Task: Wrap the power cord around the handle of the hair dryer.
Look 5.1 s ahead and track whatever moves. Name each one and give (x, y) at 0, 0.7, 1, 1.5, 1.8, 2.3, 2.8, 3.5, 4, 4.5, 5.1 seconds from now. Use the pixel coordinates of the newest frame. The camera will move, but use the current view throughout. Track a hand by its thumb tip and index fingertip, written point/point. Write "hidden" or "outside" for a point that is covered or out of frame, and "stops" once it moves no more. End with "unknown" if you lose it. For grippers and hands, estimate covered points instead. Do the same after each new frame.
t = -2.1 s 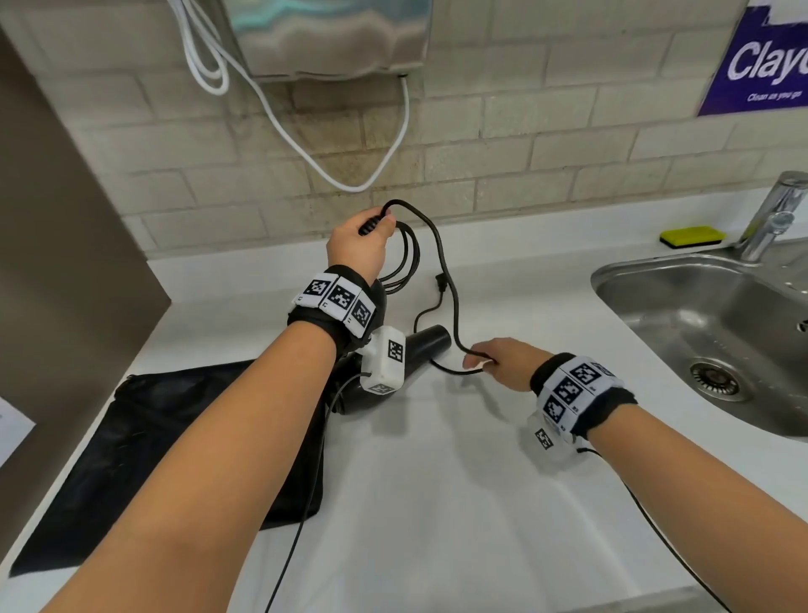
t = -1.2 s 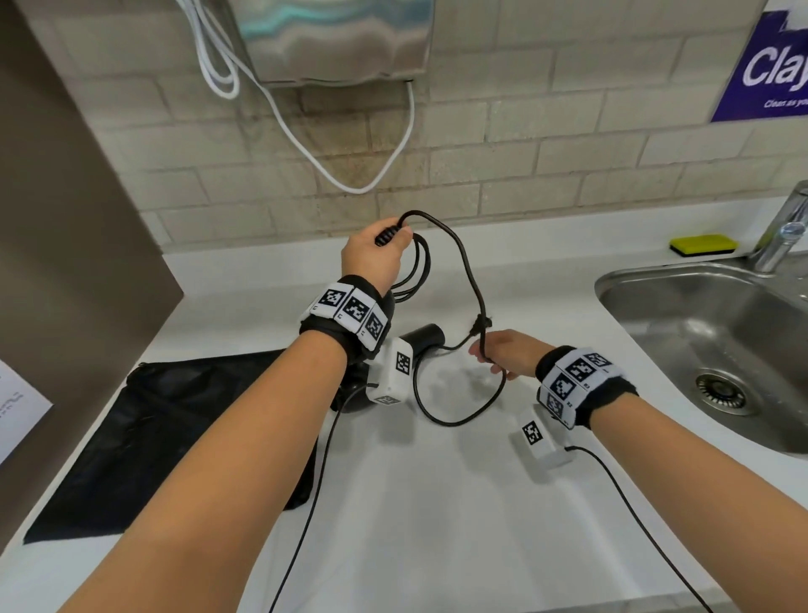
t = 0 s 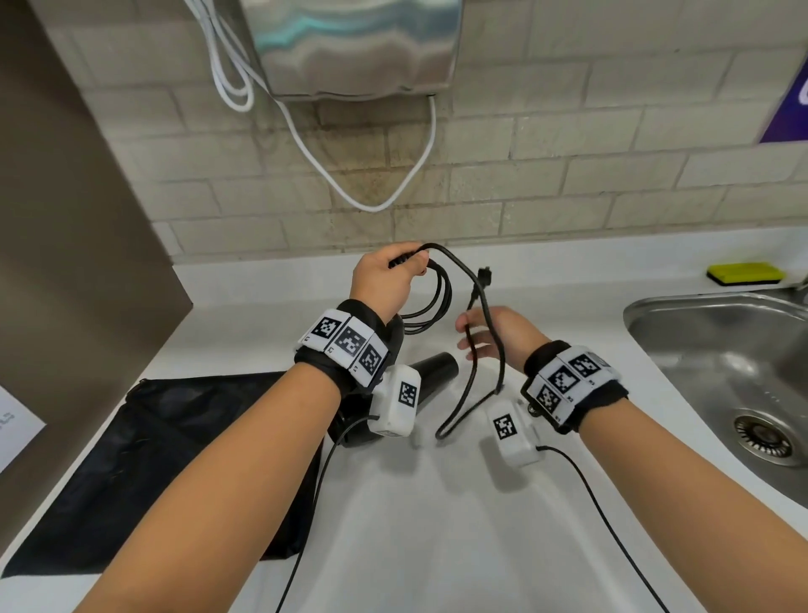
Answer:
left hand: (422, 251)/(423, 246) (415, 241)/(414, 236) (421, 247)/(421, 240) (432, 258)/(435, 248) (426, 259)/(431, 239) (410, 252)/(413, 236) (396, 248)/(398, 227) (409, 253)/(413, 233) (424, 260)/(432, 246) (400, 256)/(409, 243) (408, 251)/(414, 242)
right hand: (466, 317)/(459, 324) (456, 335)/(454, 339) (452, 307)/(438, 281) (445, 288)/(465, 262) (448, 284)/(433, 274) (501, 327)/(502, 336) (470, 320)/(448, 286) (524, 358)/(520, 358) (443, 333)/(415, 303) (538, 339)/(535, 337) (447, 258)/(435, 255)

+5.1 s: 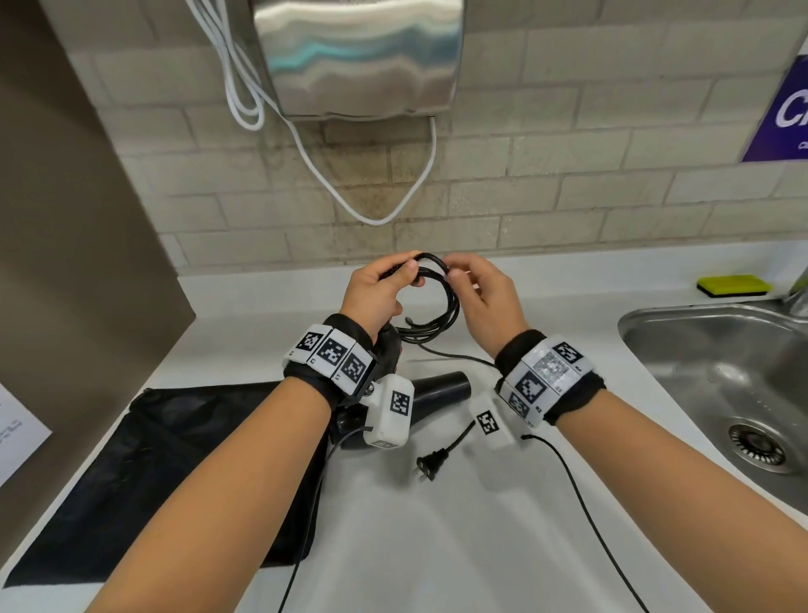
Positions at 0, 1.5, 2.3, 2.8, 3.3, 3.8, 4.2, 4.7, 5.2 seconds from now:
black power cord: (442, 316) (451, 328) (455, 309) (467, 305) (472, 320) (470, 314) (464, 303) (452, 286) (459, 293)
left hand: (412, 262)/(418, 253) (435, 279)/(438, 273) (436, 269)/(435, 263) (446, 271)/(440, 262) (459, 276)/(453, 266) (451, 271)/(446, 258) (441, 267)/(439, 254) stops
right hand: (450, 269)/(438, 265) (456, 284)/(458, 312) (481, 261)/(466, 259) (558, 266)/(545, 253) (477, 481)/(472, 460) (464, 407)/(458, 417) (498, 320)/(487, 335) (460, 274)/(465, 273) (460, 290)/(457, 306)

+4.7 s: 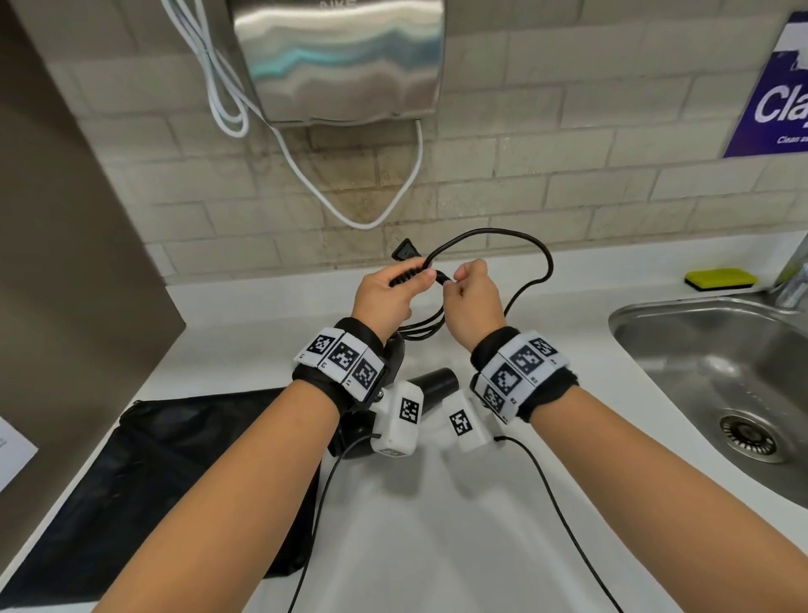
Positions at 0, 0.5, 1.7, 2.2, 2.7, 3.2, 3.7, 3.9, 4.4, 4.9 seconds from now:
black hair dryer: (401, 399) (399, 396) (393, 404) (383, 402) (384, 402) (394, 405) (390, 408) (394, 407) (403, 405) (406, 406)
black power cord: (442, 288) (449, 295) (448, 323) (422, 320) (420, 310) (439, 309) (427, 317) (431, 318) (432, 322) (432, 328)
left hand: (431, 270)/(427, 254) (428, 268)/(425, 256) (417, 283)/(421, 272) (384, 273)/(387, 260) (373, 271)/(380, 263) (405, 271)/(413, 267) (393, 274)/(398, 265) (400, 269)/(403, 256) (414, 268)/(421, 264) (437, 274)/(432, 274)
right hand: (449, 276)/(454, 275) (450, 292)/(447, 308) (509, 303)/(510, 318) (444, 348)/(434, 328) (504, 354)/(504, 352) (413, 357)/(390, 338) (482, 342)/(484, 350) (479, 316)/(469, 311) (429, 298)/(434, 286) (425, 312)/(429, 285)

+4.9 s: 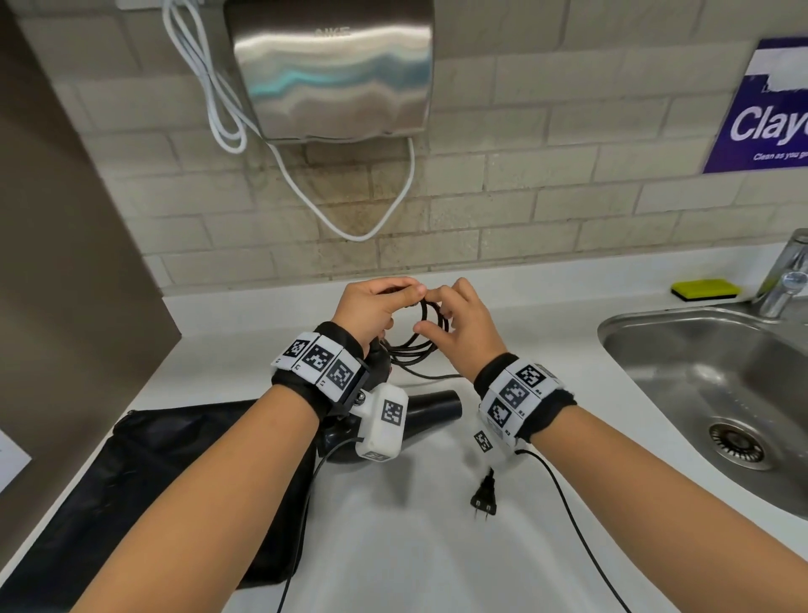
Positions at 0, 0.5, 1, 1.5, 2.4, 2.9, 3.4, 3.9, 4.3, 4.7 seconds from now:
black hair dryer: (396, 412) (394, 421) (388, 421) (391, 428) (395, 414) stops
black power cord: (422, 336) (419, 342) (425, 340) (426, 332) (433, 313) (443, 321) (444, 323) (441, 315) (431, 307) (431, 314)
left hand: (426, 284)/(422, 284) (420, 316)/(420, 300) (411, 296)/(411, 293) (427, 300)/(431, 292) (414, 280)/(412, 269) (431, 289)/(429, 277) (428, 284)/(428, 281) (434, 289)/(436, 284) (416, 277)/(417, 270) (423, 285)/(430, 285)
right hand: (415, 321)/(420, 295) (413, 324)/(413, 331) (443, 300)/(437, 312) (428, 271)/(423, 279) (505, 314)/(492, 298) (492, 469)/(484, 451) (479, 404)/(466, 409) (443, 307)/(454, 313) (438, 313)/(441, 311) (440, 271)/(446, 277)

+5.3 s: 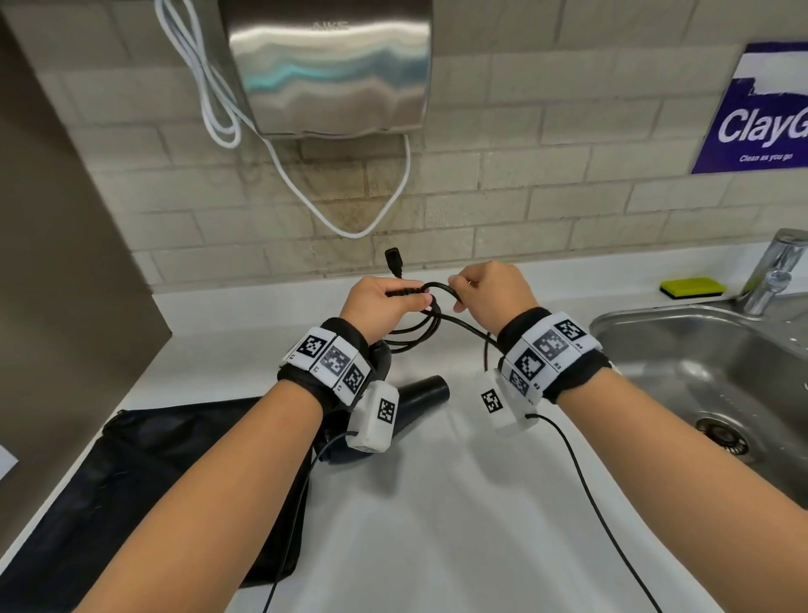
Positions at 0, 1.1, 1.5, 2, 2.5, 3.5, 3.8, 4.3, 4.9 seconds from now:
black hair dryer: (389, 407) (388, 413) (374, 405) (383, 412) (379, 413) (388, 424) (390, 420) (397, 416) (397, 417)
black power cord: (429, 316) (438, 333) (412, 318) (433, 321) (416, 320) (427, 321) (434, 320) (434, 317) (427, 322)
left hand: (430, 292)/(428, 282) (417, 290)/(421, 284) (382, 273)/(383, 269) (408, 281)/(417, 276) (384, 278)/(390, 280) (389, 277)/(408, 277) (396, 277)/(413, 273) (406, 275)/(410, 257) (406, 275)/(416, 271)
right hand: (454, 272)/(451, 297) (477, 325)/(479, 335) (476, 397)/(479, 399) (420, 334)/(409, 337) (484, 377)/(478, 382) (502, 343)/(491, 347) (509, 369)/(504, 370) (486, 270)/(455, 277) (434, 321)/(428, 282)

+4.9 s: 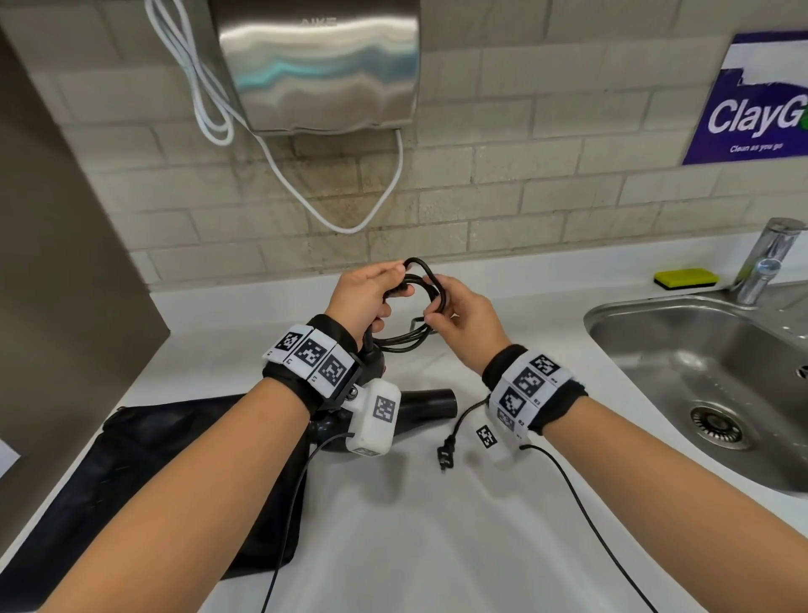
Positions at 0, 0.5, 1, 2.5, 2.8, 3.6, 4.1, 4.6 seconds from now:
black hair dryer: (391, 407) (390, 406) (389, 406) (381, 413) (379, 421) stops
black power cord: (419, 313) (412, 316) (412, 321) (417, 329) (422, 334) (428, 325) stops
left hand: (398, 267)/(408, 264) (401, 264)/(409, 264) (409, 256)/(410, 266) (401, 291)/(399, 289) (414, 308)/(413, 303) (428, 304)/(437, 291) (424, 296)/(430, 289) (422, 297)/(428, 288)
right hand: (427, 312)/(420, 274) (418, 319)/(420, 270) (425, 320)/(418, 269) (434, 320)/(434, 325) (438, 285)/(433, 297) (428, 266)/(423, 284) (470, 294)/(460, 287) (477, 435)/(476, 419)

